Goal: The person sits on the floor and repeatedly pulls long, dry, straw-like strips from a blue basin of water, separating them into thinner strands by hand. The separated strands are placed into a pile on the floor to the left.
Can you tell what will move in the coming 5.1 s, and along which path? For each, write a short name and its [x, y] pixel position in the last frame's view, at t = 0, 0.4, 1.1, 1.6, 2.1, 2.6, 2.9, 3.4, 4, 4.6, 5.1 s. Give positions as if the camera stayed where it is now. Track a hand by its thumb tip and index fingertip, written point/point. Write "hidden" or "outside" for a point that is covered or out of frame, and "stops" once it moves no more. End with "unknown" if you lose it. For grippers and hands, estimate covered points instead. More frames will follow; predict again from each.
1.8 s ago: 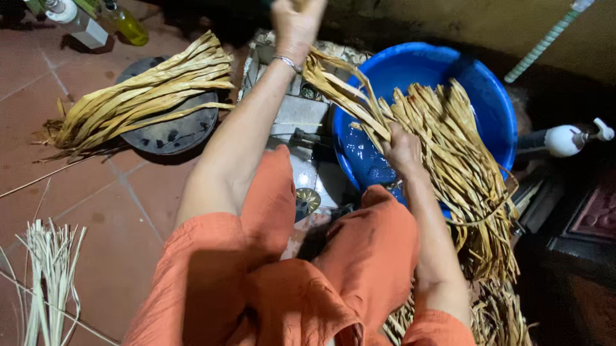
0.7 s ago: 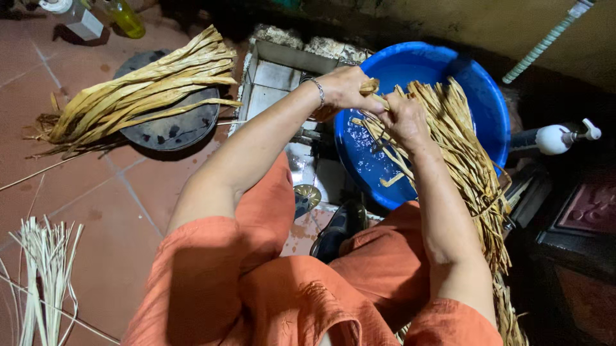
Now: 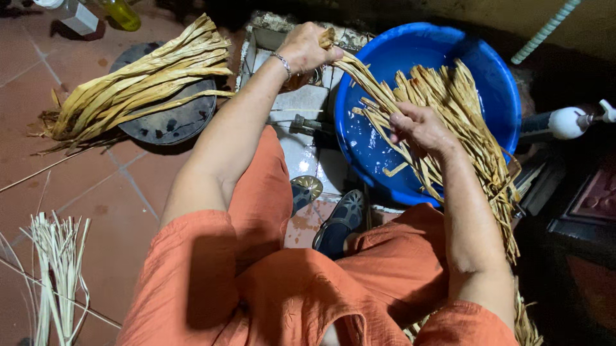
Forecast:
thick bundle of tan fiber strips: [377, 93] [370, 94] [370, 82] [316, 50] [221, 61] [19, 82] [115, 87] [135, 99] [181, 103] stops
left hand: [343, 55]/[326, 51] [335, 51]/[323, 43] [342, 52]/[330, 27] unknown
right hand: [392, 116]/[393, 126] [388, 111]/[384, 127] [399, 100]/[394, 112] [411, 98]/[413, 106] [359, 100]/[360, 92] [396, 126]/[398, 119] [418, 155]/[420, 147] [411, 152]/[415, 144] [430, 154]/[430, 153] [348, 156]/[356, 139] [382, 108]/[374, 113]

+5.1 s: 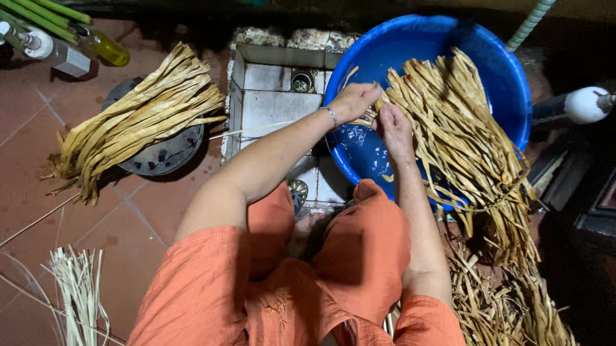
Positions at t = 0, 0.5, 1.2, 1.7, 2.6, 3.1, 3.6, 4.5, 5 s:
small bunch of tan fiber strips: [379, 104] [384, 97] [341, 99] [326, 106] [313, 115] [299, 122] [278, 126] [316, 137] [342, 129]
left hand: [383, 90]/[381, 95] [392, 70]/[400, 75] [331, 39]/[334, 45] [277, 24]/[286, 30] [215, 22]/[221, 25] [158, 22]/[167, 25] [139, 12]/[151, 26] [348, 82]/[348, 86] [385, 74]/[384, 80]
right hand: [380, 102]/[373, 109] [389, 83]/[382, 90] [341, 96]/[351, 105] [335, 120]/[349, 130] [383, 172]/[400, 181] [410, 194]/[425, 204] [389, 177]/[393, 172] [372, 107]/[372, 96] [389, 84]/[380, 92]

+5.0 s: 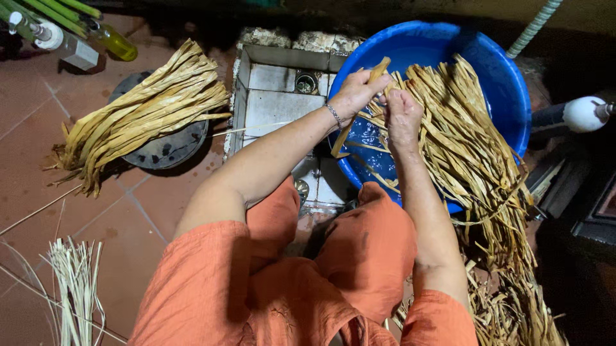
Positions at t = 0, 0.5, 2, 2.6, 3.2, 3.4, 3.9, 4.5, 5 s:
small bunch of tan fiber strips: [344, 133] [364, 91] [349, 103] [312, 111] [298, 113] [298, 111] [248, 125] [288, 117] [375, 124]
left hand: [388, 80]/[387, 86] [381, 68]/[379, 71] [360, 36]/[362, 43] [253, 26]/[265, 38] [196, 20]/[207, 29] [178, 13]/[189, 23] [186, 20]/[187, 34] [292, 41]/[286, 43] [396, 80]/[400, 76]
right hand: [392, 90]/[383, 98] [373, 97]/[365, 100] [356, 88]/[358, 83] [340, 133]/[346, 139] [380, 169]/[392, 176] [390, 177]/[399, 182] [372, 153]/[379, 151] [373, 122]/[375, 119] [401, 82]/[400, 81]

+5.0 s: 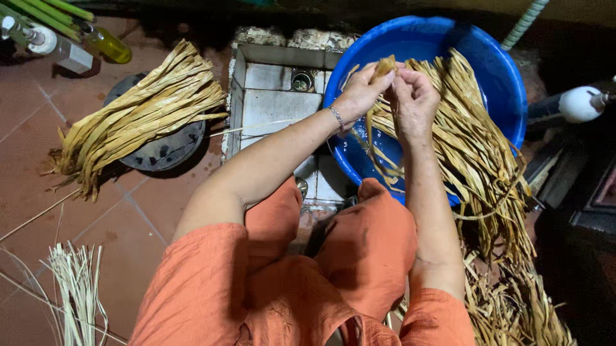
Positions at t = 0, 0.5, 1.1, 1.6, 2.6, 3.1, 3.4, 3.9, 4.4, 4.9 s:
small bunch of tan fiber strips: [371, 120] [378, 103] [336, 91] [310, 101] [312, 105] [300, 106] [284, 104] [294, 122] [361, 120] [339, 84]
left hand: [390, 75]/[394, 71] [380, 67]/[386, 64] [334, 39]/[340, 52] [276, 29]/[284, 37] [238, 24]/[243, 23] [188, 9]/[198, 18] [249, 20]/[246, 29] [304, 71]/[302, 69] [383, 80]/[384, 87] [335, 38]/[341, 46]
right hand: [395, 77]/[394, 76] [395, 93]/[399, 82] [346, 89]/[352, 97] [328, 114]/[340, 122] [376, 153]/[388, 161] [429, 187]/[433, 182] [380, 149]/[380, 145] [366, 148]/[368, 146] [388, 85]/[385, 89] [350, 80]/[352, 84]

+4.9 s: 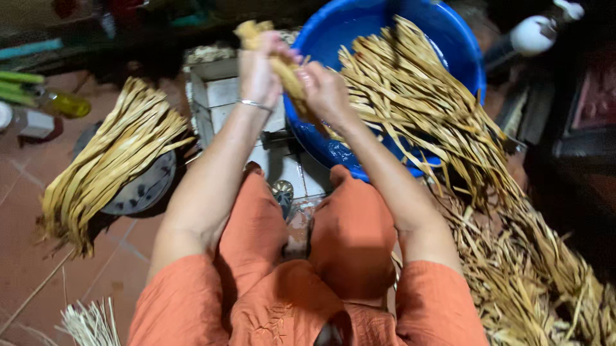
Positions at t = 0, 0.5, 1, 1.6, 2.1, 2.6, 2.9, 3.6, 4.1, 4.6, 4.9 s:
small bunch of tan fiber strips: [289, 77] [263, 100] [257, 109] [237, 117] [254, 115] [266, 120] [281, 120] [329, 92] [302, 73] [271, 91] [258, 97]
left hand: [271, 33]/[280, 39] [200, 35]/[208, 45] [156, 53]/[165, 62] [107, 53]/[123, 63] [226, 62]/[235, 68] [261, 74]/[263, 77] [288, 76]/[292, 85] [337, 52]/[335, 50] [284, 21]/[292, 27] [213, 30]/[222, 33] [173, 36]/[175, 40]
right hand: [297, 69]/[302, 73] [289, 106]/[303, 110] [344, 134]/[356, 136] [377, 159]/[383, 158] [358, 114]/[358, 107] [334, 154]/[334, 153] [337, 115]/[338, 115] [334, 72]/[333, 84] [309, 70]/[318, 77] [310, 110]/[320, 114] [341, 124]/[348, 126]

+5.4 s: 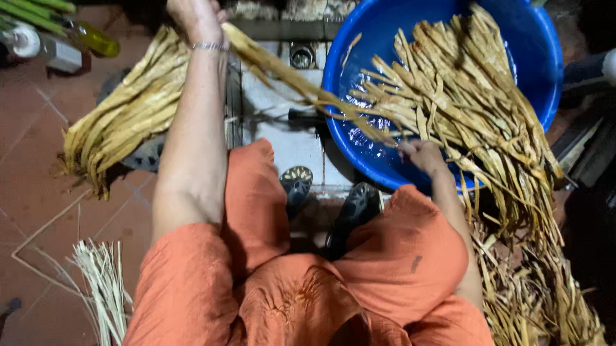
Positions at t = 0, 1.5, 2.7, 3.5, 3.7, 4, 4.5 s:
small bunch of tan fiber strips: [289, 77] [371, 82] [400, 72] [397, 70] [399, 71] [385, 84] [381, 90]
left hand: outside [400, 24]/[402, 28] [377, 73]/[394, 64] [376, 69]/[388, 61] [384, 75]/[392, 66] [408, 82]/[413, 60] [404, 89]/[405, 73]
right hand: [395, 139]/[396, 149] [414, 78]/[410, 78] [436, 79]/[429, 81] [419, 83]/[419, 86] [424, 81]/[426, 85] [420, 78]/[420, 79] [409, 88]/[413, 92]

